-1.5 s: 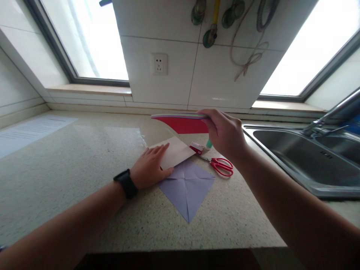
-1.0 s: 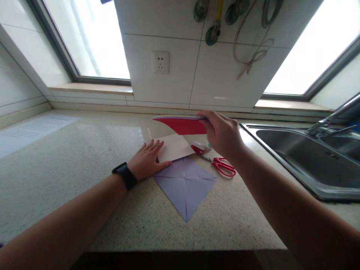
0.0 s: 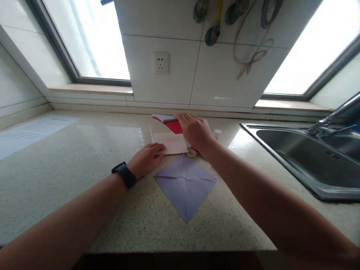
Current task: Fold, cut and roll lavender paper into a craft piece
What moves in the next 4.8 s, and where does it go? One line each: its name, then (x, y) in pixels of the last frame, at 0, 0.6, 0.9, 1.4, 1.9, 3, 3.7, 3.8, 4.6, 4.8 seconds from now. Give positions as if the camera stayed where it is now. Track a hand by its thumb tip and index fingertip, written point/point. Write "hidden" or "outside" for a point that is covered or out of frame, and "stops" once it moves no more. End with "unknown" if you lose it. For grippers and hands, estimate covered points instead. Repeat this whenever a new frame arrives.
stack of colored paper squares: (170, 122) (166, 135) stops
plain lavender paper sheet: hidden (166, 134) (165, 134) (165, 136) (164, 135) (191, 172) (190, 176) (190, 176) (188, 173) (188, 173)
left hand: (164, 154)/(167, 148) (154, 148)/(154, 150) (151, 146)/(151, 148) (150, 144)/(150, 147) (150, 143)/(149, 146) (190, 194)/(188, 189) (180, 196)/(180, 199) (180, 198)/(180, 201) (180, 192)/(181, 194) (180, 195)/(180, 196)
right hand: (182, 121)/(176, 116) (171, 145)/(169, 146) (170, 144)/(167, 145) (173, 146)/(170, 146) (173, 141)/(173, 142) (199, 193)/(194, 192) (206, 199)/(204, 196) (206, 200)/(204, 197) (207, 189)/(204, 192) (207, 191)/(204, 194)

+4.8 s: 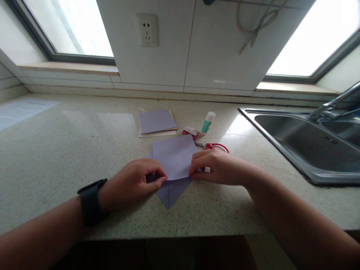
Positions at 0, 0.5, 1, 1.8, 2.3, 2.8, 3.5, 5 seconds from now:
plain lavender paper sheet: (175, 158) (175, 157) (174, 156) (170, 154) (168, 155) (168, 156) (168, 157) (169, 159)
left hand: (165, 181)/(166, 182) (165, 181)/(165, 182) (163, 177)/(164, 179) (166, 179)/(174, 166) (165, 177)/(172, 168) (169, 182)/(171, 174) (170, 186)/(170, 182) (173, 190)/(170, 190)
right hand: (194, 177)/(191, 179) (193, 174)/(191, 176) (193, 175)/(189, 172) (185, 168)/(186, 164) (179, 172)/(178, 165) (179, 176)/(178, 171) (179, 184)/(180, 180) (180, 188)/(179, 184)

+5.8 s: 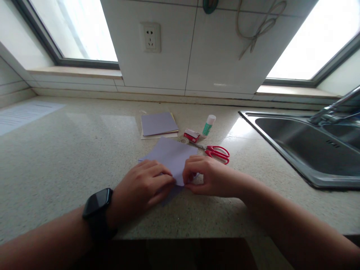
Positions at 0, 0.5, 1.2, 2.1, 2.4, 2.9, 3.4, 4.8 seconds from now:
plain lavender paper sheet: (173, 160) (168, 166) (184, 178) (178, 181) stops
left hand: (171, 187)/(175, 186) (175, 188)/(173, 189) (168, 206)/(172, 207) (168, 208)/(174, 213) (168, 213)/(171, 217) (164, 210)/(166, 214) (162, 208)/(164, 214) (162, 214)/(168, 218)
right hand: (189, 186)/(187, 186) (183, 189)/(184, 190) (211, 201)/(204, 207) (200, 206)/(201, 206) (200, 208)/(200, 211) (198, 203)/(199, 212) (199, 210)/(192, 210) (194, 209)/(200, 214)

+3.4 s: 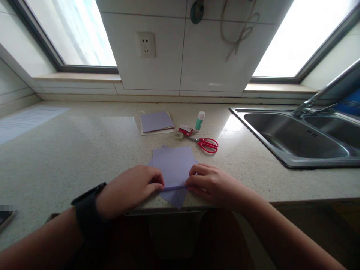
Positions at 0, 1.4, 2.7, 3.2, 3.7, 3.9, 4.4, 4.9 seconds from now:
plain lavender paper sheet: (174, 168) (174, 167) (170, 168) stops
right hand: (191, 186)/(186, 187) (187, 186)/(192, 189) (193, 182)/(190, 188) (185, 183)/(187, 185) (183, 180)/(186, 182) (185, 180)/(187, 184) (183, 180)/(185, 181) (185, 183)/(183, 187)

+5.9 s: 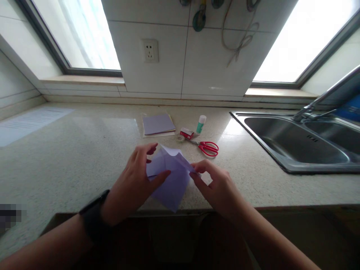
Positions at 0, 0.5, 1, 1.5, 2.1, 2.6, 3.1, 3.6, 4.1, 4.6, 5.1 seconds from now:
plain lavender paper sheet: (177, 160) (168, 157) (174, 165) (183, 161) (179, 166) (171, 158) (175, 161) (172, 160) (170, 159) (175, 159) (171, 163)
left hand: (167, 172)/(159, 147) (181, 177)/(175, 160) (175, 177)/(178, 171) (172, 172)/(172, 148) (167, 156)/(169, 157) (163, 163)/(164, 157) (164, 155)/(166, 159) (164, 161)/(163, 161) (167, 167)/(163, 169) (164, 155)/(164, 160) (167, 168)/(165, 170)
right hand: (192, 175)/(192, 174) (176, 176)/(179, 170) (170, 179)/(175, 153) (176, 152)/(180, 150) (178, 173)/(175, 169) (183, 162)/(180, 157) (182, 174)/(183, 169) (181, 164)/(182, 163) (182, 155)/(182, 157) (181, 171)/(185, 171) (181, 159)/(181, 161)

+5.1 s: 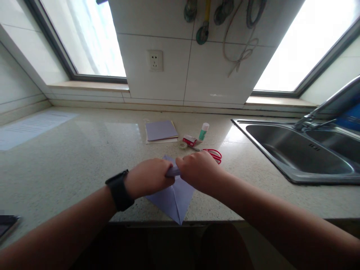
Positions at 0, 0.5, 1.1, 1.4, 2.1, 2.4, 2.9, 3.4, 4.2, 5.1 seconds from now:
plain lavender paper sheet: (174, 171) (176, 169) (179, 174) (180, 173) (180, 176) (183, 170) (182, 168) (178, 170) (173, 174) (175, 174)
left hand: (170, 176)/(168, 178) (170, 172)/(169, 171) (169, 175)/(169, 175) (166, 167)/(168, 172) (182, 186)/(178, 190) (181, 178)/(179, 180) (182, 175)/(179, 176) (178, 178)/(178, 179) (167, 178)/(166, 176) (168, 176)/(167, 178)
right hand: (184, 167)/(184, 169) (184, 168)/(183, 166) (186, 176)/(185, 175) (184, 186)/(186, 183) (188, 174)/(182, 168) (197, 176)/(189, 151) (187, 174)/(184, 146) (187, 172)/(178, 161) (183, 175)/(178, 172) (182, 173)/(182, 173)

